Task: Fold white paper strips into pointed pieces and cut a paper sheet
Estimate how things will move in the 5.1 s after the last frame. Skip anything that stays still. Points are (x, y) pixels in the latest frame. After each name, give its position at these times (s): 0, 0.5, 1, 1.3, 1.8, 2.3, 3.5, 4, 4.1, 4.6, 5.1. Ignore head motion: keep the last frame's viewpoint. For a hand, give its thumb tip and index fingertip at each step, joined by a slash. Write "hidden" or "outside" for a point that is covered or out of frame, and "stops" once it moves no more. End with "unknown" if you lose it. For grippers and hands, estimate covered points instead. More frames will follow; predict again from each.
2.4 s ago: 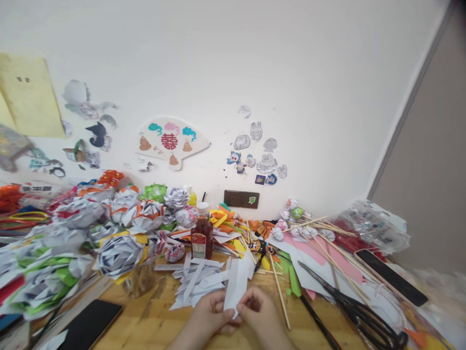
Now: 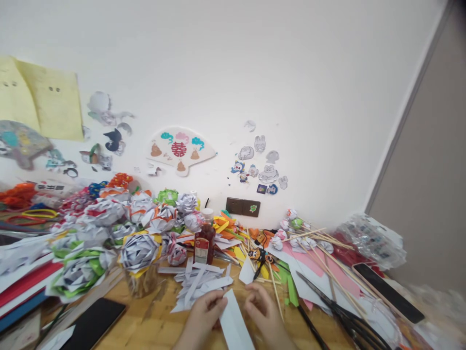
white paper strip: (236, 324) (239, 327) (240, 331) (240, 331) (240, 335) (242, 339) (235, 334) (231, 320) (233, 306) (230, 297) (234, 304)
left hand: (231, 296)/(230, 302) (235, 304)/(229, 317) (233, 304)/(227, 319) (233, 298)/(229, 317) (238, 313)/(232, 329) (238, 313)/(230, 328) (234, 303)/(225, 319) (229, 292)/(223, 307) (233, 297)/(229, 308) (232, 298)/(231, 307) (240, 309)/(238, 315)
right hand: (244, 304)/(245, 291) (240, 310)/(237, 298) (244, 310)/(234, 309) (242, 311)/(234, 313) (236, 313)/(234, 315) (239, 313)/(234, 316) (236, 317)/(237, 305) (247, 321)/(235, 323) (250, 318)/(235, 314) (236, 325)/(229, 324) (234, 319)/(236, 316)

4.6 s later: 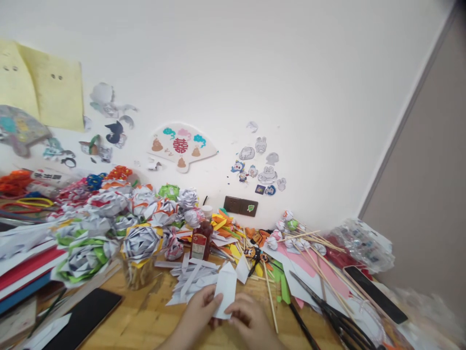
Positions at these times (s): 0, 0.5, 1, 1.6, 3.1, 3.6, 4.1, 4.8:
white paper strip: (225, 292) (228, 299) (231, 295) (230, 295) (235, 329) (233, 333) (232, 339) (225, 300)
left hand: (228, 292)/(225, 302) (235, 304)/(232, 310) (238, 321)/(239, 310) (233, 323)/(238, 309) (231, 300)/(224, 317) (231, 299)/(224, 316) (233, 306)/(223, 320) (218, 282)/(215, 293)
right hand: (230, 319)/(223, 318) (228, 313)/(230, 311) (231, 308)/(235, 306) (233, 304)/(236, 299) (235, 304)/(232, 302) (234, 310)/(231, 308) (229, 311)/(230, 301) (239, 300)/(236, 297)

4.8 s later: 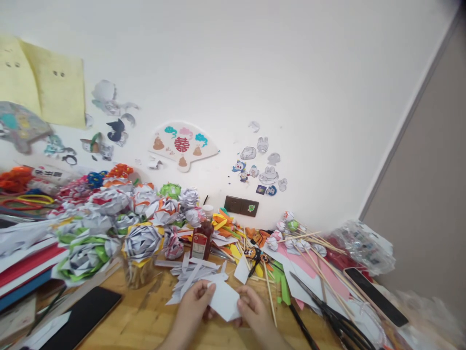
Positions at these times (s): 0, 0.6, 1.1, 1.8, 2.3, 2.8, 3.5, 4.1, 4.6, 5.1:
white paper strip: (225, 300) (228, 306) (229, 302) (231, 302) (233, 307) (233, 309) (231, 319) (232, 327) (233, 321) (232, 316)
left hand: (218, 282)/(215, 293) (225, 290)/(220, 299) (225, 290)/(222, 296) (225, 288)/(224, 292) (230, 299)/(227, 300) (232, 299)/(228, 302) (235, 306)/(228, 313) (234, 314)/(229, 325) (233, 307)/(228, 316) (234, 302)/(227, 313)
right hand: (239, 300)/(236, 297) (239, 297)/(238, 297) (242, 292)/(241, 295) (244, 292)/(242, 294) (244, 295)/(242, 297) (241, 297)/(242, 296) (239, 303)/(239, 301) (233, 311)/(233, 303) (239, 297)/(242, 294) (243, 295)/(244, 292)

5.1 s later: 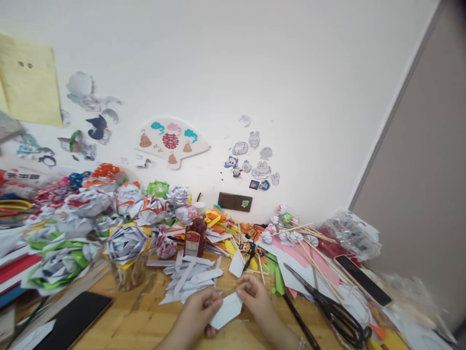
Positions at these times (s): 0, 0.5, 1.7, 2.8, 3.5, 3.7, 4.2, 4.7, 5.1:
white paper strip: (226, 311) (227, 311) (224, 296) (225, 282) (226, 283) (226, 284) (227, 287) (226, 289) (224, 296)
left hand: (228, 297)/(222, 308) (229, 298)/(223, 309) (218, 283)/(213, 298) (218, 290)/(217, 287) (219, 287)/(216, 298) (220, 287)/(216, 298) (220, 288)/(214, 298) (220, 288)/(205, 287) (228, 302)/(220, 297)

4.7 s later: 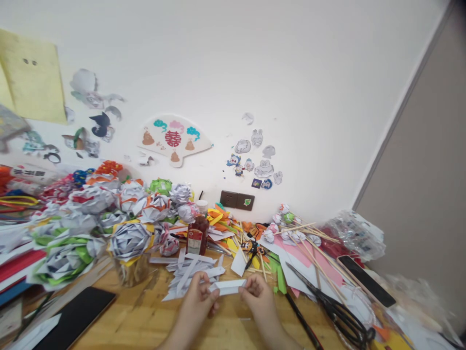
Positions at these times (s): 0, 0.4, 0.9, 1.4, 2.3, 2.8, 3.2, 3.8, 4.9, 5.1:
white paper strip: (228, 287) (226, 294) (227, 298) (225, 296) (227, 298) (227, 296) (230, 296) (231, 298) (231, 298) (232, 293)
left hand: (222, 286)/(207, 285) (231, 300)/(222, 295) (233, 306)/(224, 304) (229, 300)/(222, 297) (229, 296)/(223, 295) (226, 288)/(223, 296) (230, 298)/(224, 296) (233, 303)/(224, 315) (232, 299)/(224, 316) (230, 293)/(227, 312)
right hand: (239, 288)/(248, 288) (236, 293)/(243, 283) (227, 305)/(234, 284) (232, 297)/(235, 284) (233, 295)/(233, 293) (234, 296)/(235, 293) (234, 292)/(237, 288) (237, 288)/(237, 290) (236, 291)/(240, 303) (236, 293)/(236, 298)

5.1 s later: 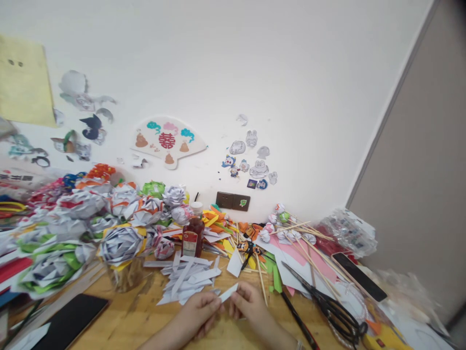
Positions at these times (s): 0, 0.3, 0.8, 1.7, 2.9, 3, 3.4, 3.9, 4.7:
white paper strip: (227, 295) (223, 301) (223, 303) (222, 307) (225, 298) (225, 298) (229, 289) (226, 288) (224, 288)
left hand: (225, 295)/(222, 313) (223, 290)/(221, 315) (227, 299)/(222, 316) (226, 296)/(224, 316) (227, 301)/(216, 311) (227, 301)/(216, 310) (221, 289)/(214, 305) (215, 281)/(217, 298) (215, 280)/(215, 297)
right hand: (231, 294)/(231, 299) (232, 293)/(231, 294) (230, 294)/(228, 298) (229, 297)/(229, 297) (240, 279)/(236, 284) (238, 280)/(236, 292) (243, 276)/(240, 292) (242, 279)/(240, 294) (240, 281)/(238, 295)

